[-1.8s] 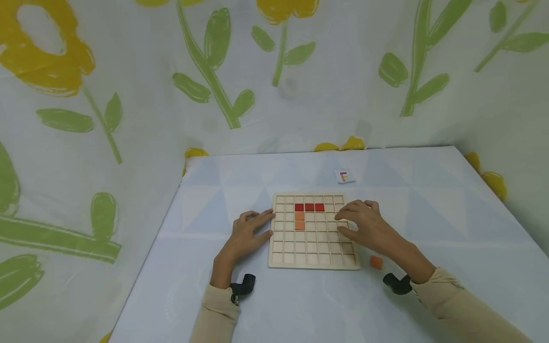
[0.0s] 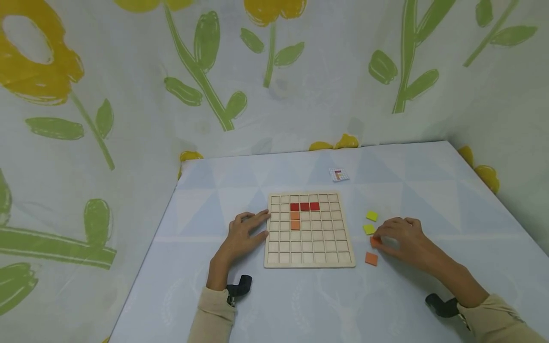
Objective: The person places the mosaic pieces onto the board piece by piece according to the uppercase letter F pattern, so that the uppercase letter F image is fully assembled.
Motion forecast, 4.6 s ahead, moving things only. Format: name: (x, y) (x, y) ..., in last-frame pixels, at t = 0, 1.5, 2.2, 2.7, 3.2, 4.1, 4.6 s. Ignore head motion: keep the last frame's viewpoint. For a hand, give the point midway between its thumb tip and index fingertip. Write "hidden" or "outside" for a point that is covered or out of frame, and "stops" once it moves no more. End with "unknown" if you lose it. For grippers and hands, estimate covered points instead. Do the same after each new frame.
orange square tile: (375, 242) (332, 229) (305, 229) (296, 232) stops
right hand: (375, 246) (331, 234) (302, 234) (294, 237) (293, 237) (294, 237) (323, 239)

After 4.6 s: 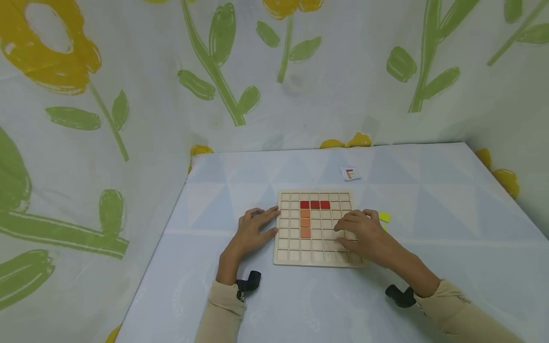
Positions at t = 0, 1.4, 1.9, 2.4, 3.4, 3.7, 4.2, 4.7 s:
orange square tile: hidden (385, 260) (379, 252) (357, 240) (324, 229) (318, 229) (309, 236) (306, 243)
right hand: (335, 238) (382, 264) (378, 256) (356, 245) (323, 234) (316, 235) (306, 242) (305, 246)

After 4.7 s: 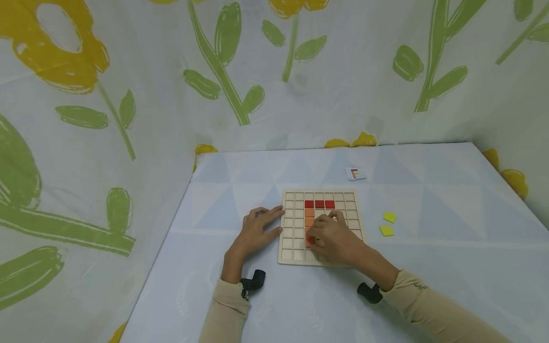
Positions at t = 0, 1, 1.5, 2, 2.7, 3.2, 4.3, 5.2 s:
yellow square tile: (387, 231) (387, 231) (387, 231) (387, 231) (387, 231) (382, 227) (360, 218) (336, 217)
right hand: (308, 246) (325, 239) (353, 232) (375, 229) (387, 233) (383, 229) (360, 220) (336, 220)

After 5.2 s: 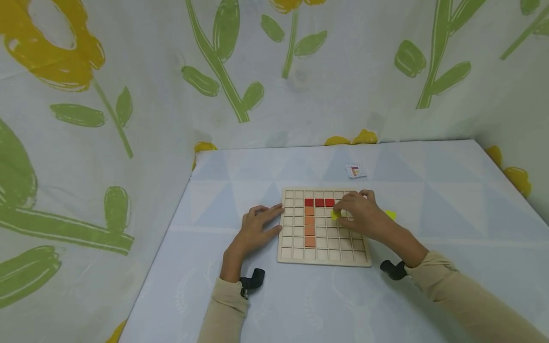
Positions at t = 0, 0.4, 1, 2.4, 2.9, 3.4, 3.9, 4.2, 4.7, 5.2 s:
yellow square tile: (335, 215) (328, 216) (321, 219) stops
right hand: (335, 219) (326, 220) (321, 222) (319, 223) (323, 221) (334, 220) (346, 220) (352, 220) (364, 219) (378, 218)

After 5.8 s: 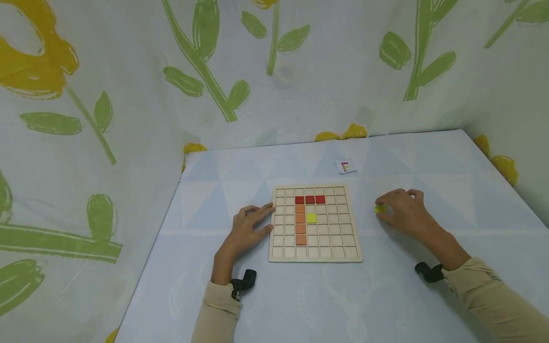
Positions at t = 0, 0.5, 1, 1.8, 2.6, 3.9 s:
yellow square tile: (379, 209) (379, 209) (371, 209) (351, 210) (332, 212) (319, 218)
right hand: (378, 211) (381, 211) (375, 210) (353, 212) (332, 216) (321, 220)

